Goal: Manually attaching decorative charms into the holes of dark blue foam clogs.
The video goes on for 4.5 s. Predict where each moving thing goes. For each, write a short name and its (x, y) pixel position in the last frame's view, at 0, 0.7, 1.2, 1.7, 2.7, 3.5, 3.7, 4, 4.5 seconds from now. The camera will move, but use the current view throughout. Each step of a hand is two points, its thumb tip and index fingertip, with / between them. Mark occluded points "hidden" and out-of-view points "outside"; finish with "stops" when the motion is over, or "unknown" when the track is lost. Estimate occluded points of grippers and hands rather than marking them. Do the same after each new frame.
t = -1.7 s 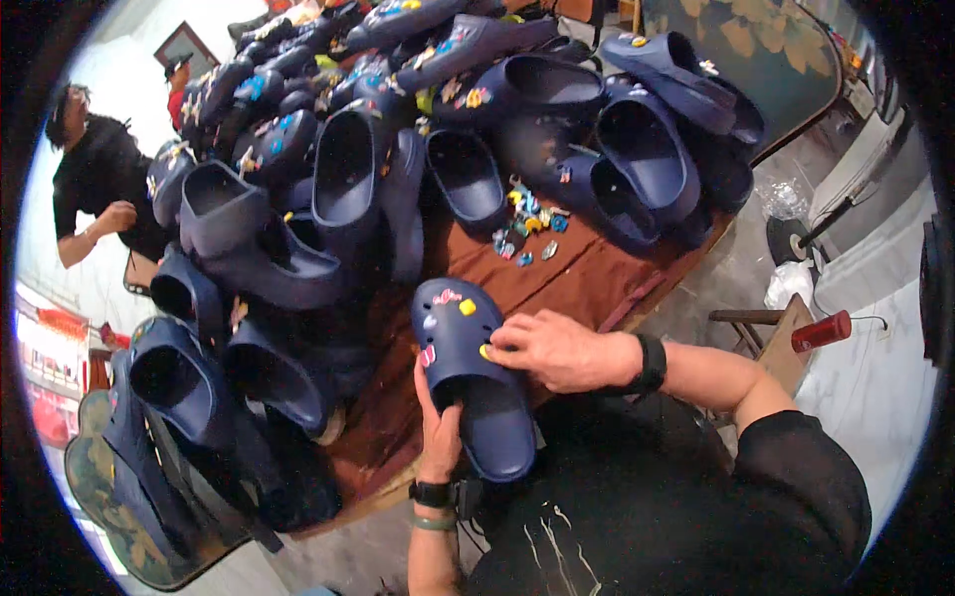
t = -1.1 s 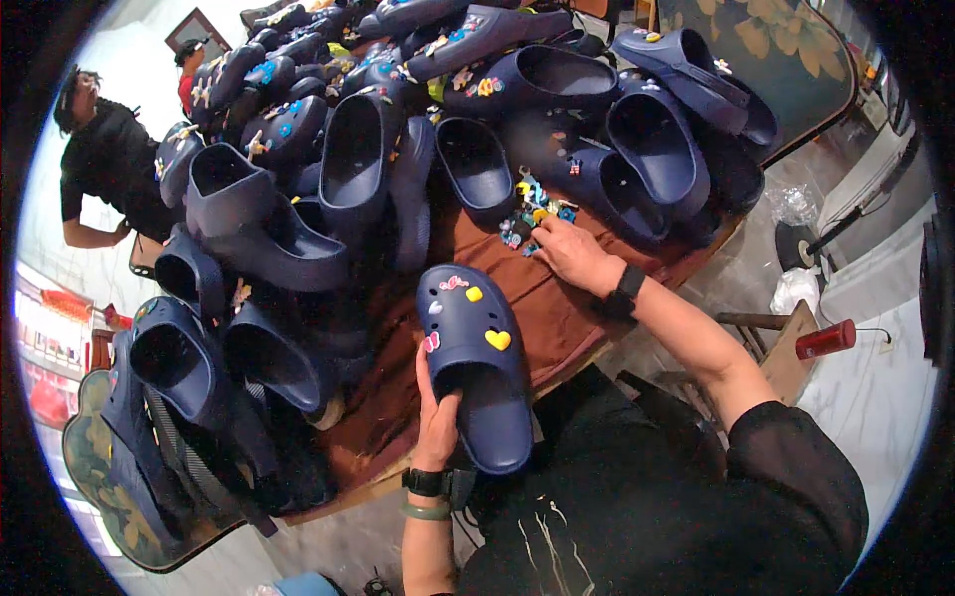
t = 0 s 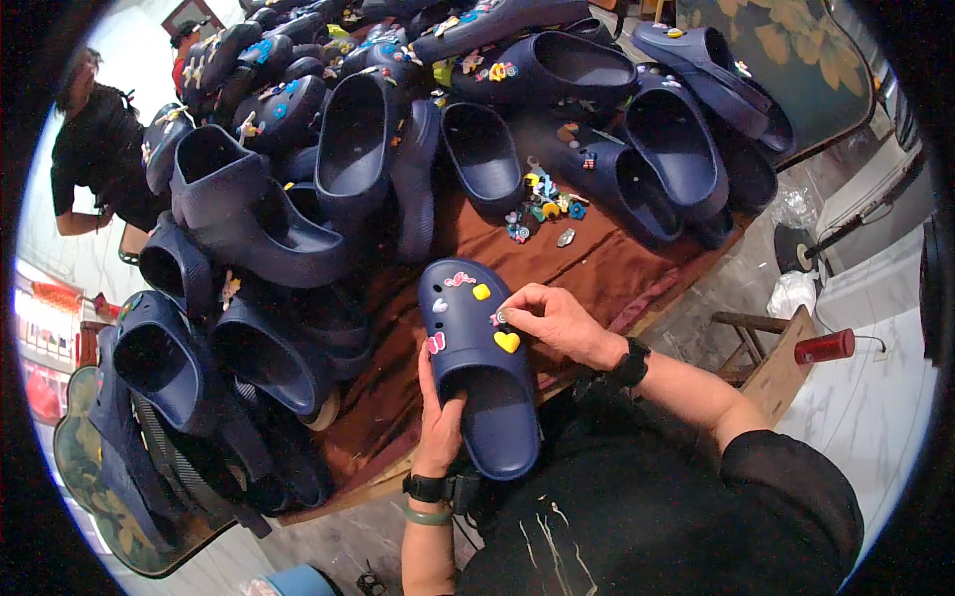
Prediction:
navy clog with yellow heart and pink charms: (477, 367) (480, 368) (482, 367) (484, 365) (447, 357) (470, 369) (477, 365) (485, 365) (487, 363)
small pink and blue charm: (498, 317) (494, 315) (498, 315) (503, 311) (451, 305) (487, 316) (496, 310) (504, 310) (507, 309)
left hand: (463, 398)/(429, 340) (464, 401)/(431, 344) (465, 400)/(431, 341) (464, 399)/(431, 337) (425, 389)/(409, 343) (456, 404)/(424, 341) (464, 399)/(432, 334) stops
right hand: (501, 318)/(495, 320) (506, 322)/(501, 312) (518, 326)/(507, 315) (569, 241)/(567, 229) (672, 308)/(672, 304) (636, 366)/(634, 361) (552, 249)/(546, 243) (529, 233)/(524, 228) (508, 244)/(507, 241)

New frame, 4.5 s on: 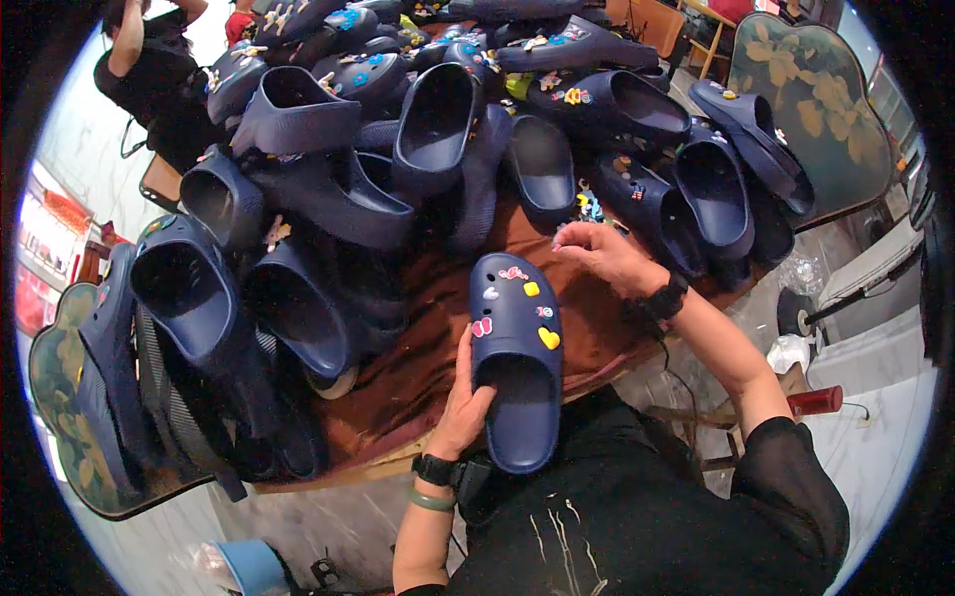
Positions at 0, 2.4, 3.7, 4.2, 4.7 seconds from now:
navy clog with yellow heart and pink charms: (516, 359) (509, 298) (788, 135) (802, 138) (802, 138)
left hand: (492, 394)/(471, 324) (520, 367)/(465, 316) (513, 390)/(497, 361) (512, 390)/(496, 359) (513, 399)/(497, 369)
right hand: (555, 252)/(553, 250) (565, 376)/(563, 314) (823, 181)/(829, 166) (633, 200)/(641, 191) (610, 129)/(611, 121)

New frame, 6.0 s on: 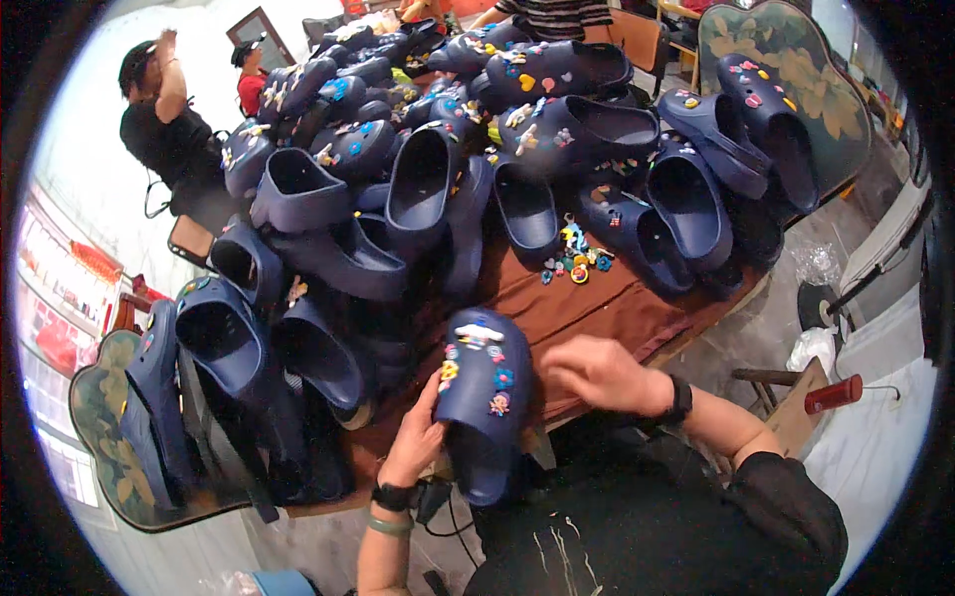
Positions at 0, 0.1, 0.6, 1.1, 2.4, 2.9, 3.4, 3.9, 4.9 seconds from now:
white long-eared puppy charm: (479, 332) (505, 342) (500, 340) (514, 332) hidden hidden hidden hidden hidden
yellow cartoon charm: (449, 370) (468, 367) (469, 370) (482, 358) (502, 356) (504, 357) (505, 358) hidden hidden
blue flower charm: (503, 378) (516, 390) (520, 390) (532, 382) (551, 391) stops
pink cartoon figure charm: (500, 402) (510, 411) (513, 412) (525, 404) (538, 411) stops
left hand: (454, 409)/(446, 367) (452, 415)/(442, 376) (518, 459)/(502, 446) (522, 447)/(508, 447) (528, 454)/(529, 438) (527, 455)/(530, 437) (530, 451)/(515, 433) (534, 424)/(478, 383) (529, 424)/(474, 384)
right hand: (551, 386)/(544, 368) (544, 364)/(540, 334) (496, 363)/(491, 317) (511, 344)/(523, 333) (515, 360)/(511, 345) (528, 356)/(530, 344) (507, 356)/(498, 351) (487, 360)/(501, 350) (484, 367)/(501, 360)

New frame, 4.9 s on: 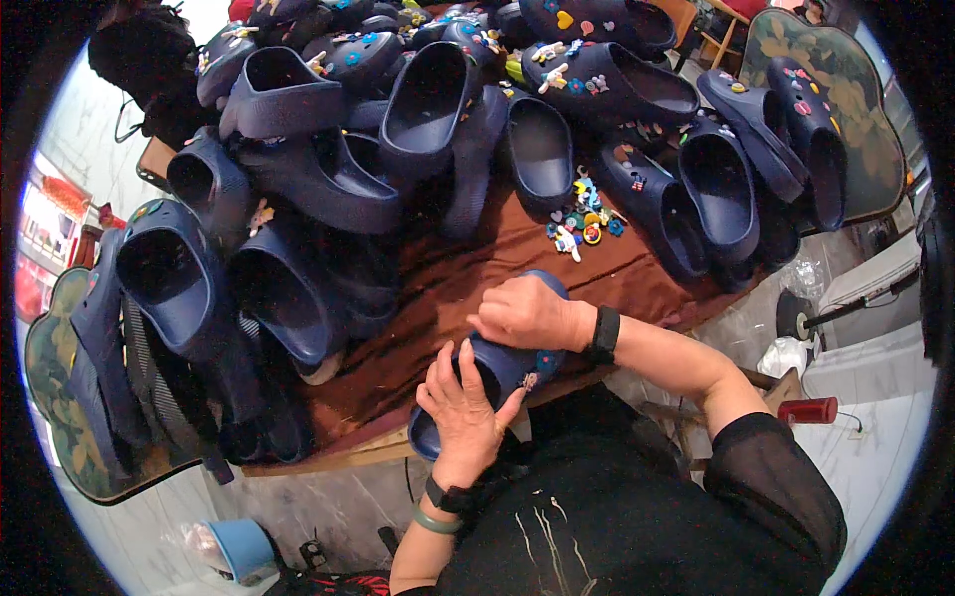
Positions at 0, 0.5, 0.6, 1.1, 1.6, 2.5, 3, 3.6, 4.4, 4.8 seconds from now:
navy foam clog: (491, 365) (494, 359) (492, 361) (492, 357) (489, 366) (493, 344) stops
blue flower charm: (546, 361) (544, 352) (543, 356) hidden hidden (536, 331) hidden hidden (540, 329) (523, 323)
pink cartoon figure charm: (530, 380) (529, 373) (527, 375) (523, 369) (523, 362) (523, 349) hidden hidden (528, 350) hidden
left hand: (516, 393)/(462, 343) (518, 388)/(457, 339) (519, 390)/(457, 342) (516, 381)/(454, 336) (525, 384)/(468, 347) (516, 363)/(457, 329) (525, 358)/(463, 328) (525, 362)/(463, 329) (522, 360)/(459, 326) (515, 356)/(452, 324)
right hand: (474, 324)/(495, 318) (550, 235)/(566, 237) (530, 266)/(532, 257) (464, 315)/(467, 312) (480, 334)/(483, 326) (544, 232)/(556, 224) (537, 341)/(532, 315) (528, 296)/(543, 298) (534, 274)/(556, 276) (522, 351)/(514, 321)

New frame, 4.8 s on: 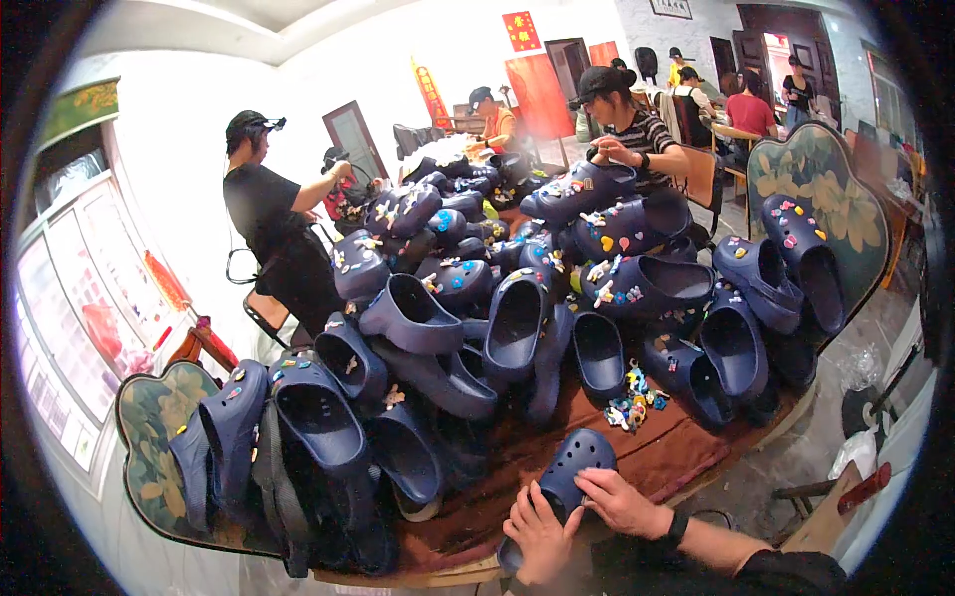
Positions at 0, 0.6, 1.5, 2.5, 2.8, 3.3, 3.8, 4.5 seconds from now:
navy foam clog: (563, 495) (568, 507) (571, 511) stops
left hand: (581, 510)/(532, 486) (561, 518)/(560, 475) (562, 508)/(578, 485) (578, 517)/(580, 505) (576, 517)/(567, 491) (583, 518)/(575, 494) (581, 518)/(581, 498) (582, 519)/(584, 499)
right hand: (586, 504)/(579, 482) (579, 481)/(583, 473) (577, 481)/(590, 481) (615, 453)/(613, 447) (584, 508)/(589, 500) (583, 498)/(596, 503) (585, 484)/(594, 495) (597, 509)/(602, 503)

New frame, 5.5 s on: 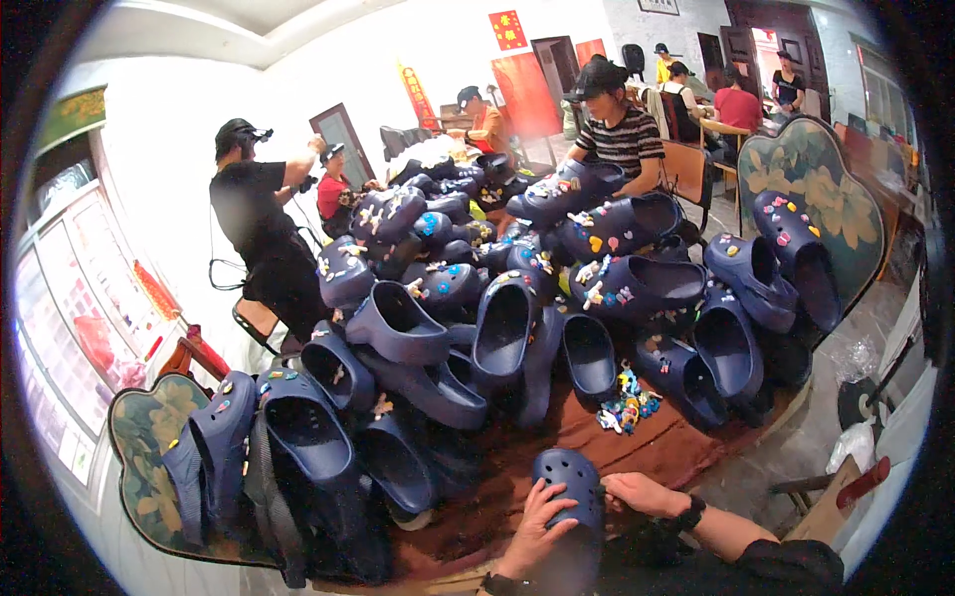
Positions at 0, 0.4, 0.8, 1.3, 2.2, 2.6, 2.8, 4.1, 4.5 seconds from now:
white and blue cartoon charm: hidden hidden hidden hidden (557, 490) (542, 502) (540, 502) (547, 496) (552, 487)
left hand: (574, 523)/(574, 504) (571, 525)/(572, 506) (557, 527)/(558, 502) (547, 535)/(535, 494) (549, 552)/(536, 514) (552, 552)/(536, 515) (548, 544)/(533, 504) (541, 545)/(529, 500) (533, 533)/(553, 485)
right hand: (604, 487)/(605, 498) (646, 447)/(643, 440) (624, 462)/(622, 456) (657, 401)/(656, 393) (581, 481)/(569, 476) (570, 507)/(558, 501) (564, 506)/(561, 502) (571, 504)/(558, 498) (605, 450)/(596, 442)

